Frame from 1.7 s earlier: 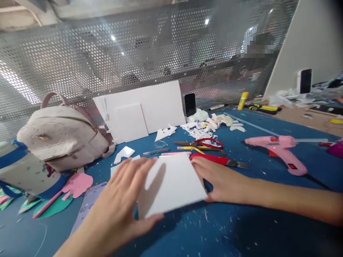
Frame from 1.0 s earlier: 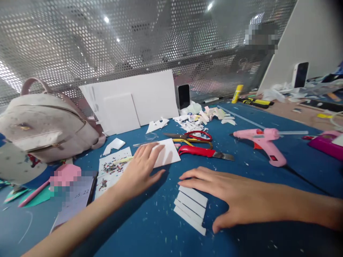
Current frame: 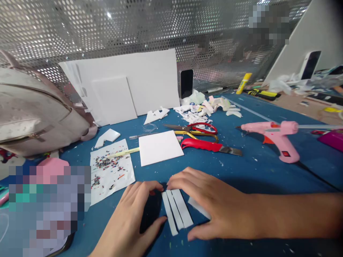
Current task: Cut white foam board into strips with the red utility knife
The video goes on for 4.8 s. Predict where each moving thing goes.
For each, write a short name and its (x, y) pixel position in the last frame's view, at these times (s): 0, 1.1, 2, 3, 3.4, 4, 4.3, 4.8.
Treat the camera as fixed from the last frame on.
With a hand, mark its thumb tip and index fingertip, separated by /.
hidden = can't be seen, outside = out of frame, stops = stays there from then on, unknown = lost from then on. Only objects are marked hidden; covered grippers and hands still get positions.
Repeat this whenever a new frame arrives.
wide white foam strip: (182, 208) (179, 195) (182, 198) (173, 195) (176, 197) (173, 202) (172, 196) (173, 198)
right hand: (184, 236)/(168, 193) (181, 210)/(171, 186) (192, 214)/(174, 184) (188, 184)/(185, 182) (186, 183)/(184, 187) (192, 188)/(189, 190) (190, 191)/(188, 192) (188, 193)/(186, 195)

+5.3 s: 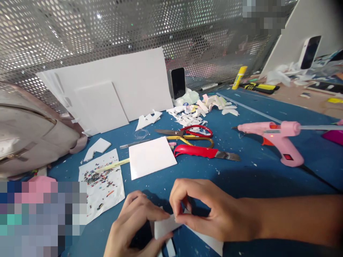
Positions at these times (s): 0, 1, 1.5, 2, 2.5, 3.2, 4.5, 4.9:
narrow white foam strip: (169, 244) (169, 244) (169, 244) (169, 244) (169, 244) (162, 232) (164, 231) (166, 228)
wide white foam strip: (168, 226) (174, 234) (135, 211) (141, 232) (176, 222) (183, 218) (187, 225) (187, 225)
wide white foam strip: (205, 237) (205, 237) (205, 237) (205, 237) (203, 199) hidden hidden (192, 195)
left hand: (170, 231)/(167, 222) (169, 229)/(178, 234) (127, 221)/(133, 220) (120, 249)/(143, 245) (179, 236)/(183, 246) (166, 239)/(155, 191) (168, 240)/(149, 190) (168, 239)/(150, 191)
right hand: (180, 219)/(178, 218) (181, 233)/(186, 245) (192, 113)/(187, 116) (181, 236)/(171, 204) (192, 194)/(192, 195) (176, 242)/(162, 214) (173, 211)/(173, 217) (169, 198)/(169, 200)

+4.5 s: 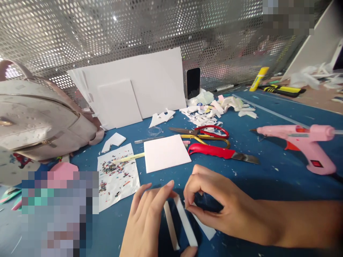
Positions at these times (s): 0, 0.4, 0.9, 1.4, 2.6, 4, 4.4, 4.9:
narrow white foam strip: (185, 221) (186, 218) (188, 220) (185, 215) (178, 207) (171, 215) (171, 218) (170, 219)
left hand: (188, 230)/(171, 180) (186, 229)/(171, 181) (189, 231)/(173, 183) (181, 226)/(169, 182) (175, 216)/(162, 176) (179, 218)/(150, 164) (184, 244)/(145, 171) (183, 238)/(145, 171)
right hand: (192, 204)/(194, 208) (189, 191)/(190, 192) (188, 193)/(188, 193) (187, 196)/(189, 195) (189, 207)/(192, 210) (189, 214)/(194, 216) (190, 233)/(194, 237) (189, 234)/(194, 240)

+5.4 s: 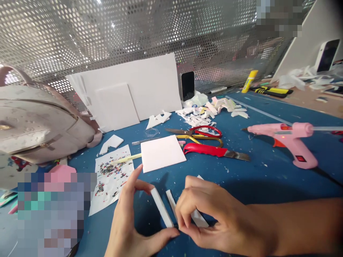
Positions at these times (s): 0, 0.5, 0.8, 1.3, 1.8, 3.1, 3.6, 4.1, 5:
narrow white foam strip: (172, 204) (172, 204) (172, 204) (172, 204) (172, 204) (172, 204) (170, 201) (171, 203) (180, 216)
narrow white foam strip: (162, 208) (171, 218) (171, 218) (169, 219) (152, 221) (157, 215) (154, 206) (154, 206) (159, 212)
left hand: (174, 225)/(140, 168) (183, 243)/(150, 177) (183, 244)/(151, 178) (182, 239)/(148, 174) (159, 227)/(138, 181) (169, 242)/(148, 179) (155, 221)/(146, 175) (157, 217)/(146, 175) (165, 231)/(157, 202)
right hand: (183, 221)/(188, 226) (179, 209)/(183, 216) (180, 209)/(183, 220) (181, 214)/(184, 220) (197, 118)/(191, 118) (177, 254)/(159, 202) (164, 202)/(172, 210) (169, 225)/(158, 193) (170, 197)/(169, 201)

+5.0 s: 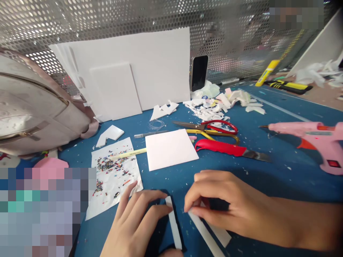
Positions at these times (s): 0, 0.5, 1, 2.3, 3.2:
narrow white foam strip: (206, 235) (190, 236) (189, 239) outside (194, 204)
narrow white foam strip: (174, 223) (174, 223) (174, 223) (159, 211) (154, 223)
left hand: (182, 247)/(170, 211) (182, 245)/(173, 217) (181, 245)/(172, 211) (158, 212)/(165, 203) (158, 206)/(152, 202)
right hand: (191, 208)/(189, 213) (197, 241)/(186, 219) outside/(182, 221) (192, 247)/(191, 248) (185, 205)/(187, 194)

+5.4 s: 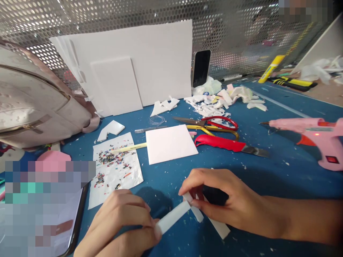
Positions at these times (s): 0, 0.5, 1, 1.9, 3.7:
narrow white foam strip: (194, 208) (194, 207) (194, 208) (177, 215) (187, 221)
narrow white foam strip: hidden hidden hidden (165, 220) (177, 227)
right hand: (192, 203)/(182, 197) (191, 203)/(181, 197) (190, 201)/(181, 195) (187, 246)/(166, 190) unknown

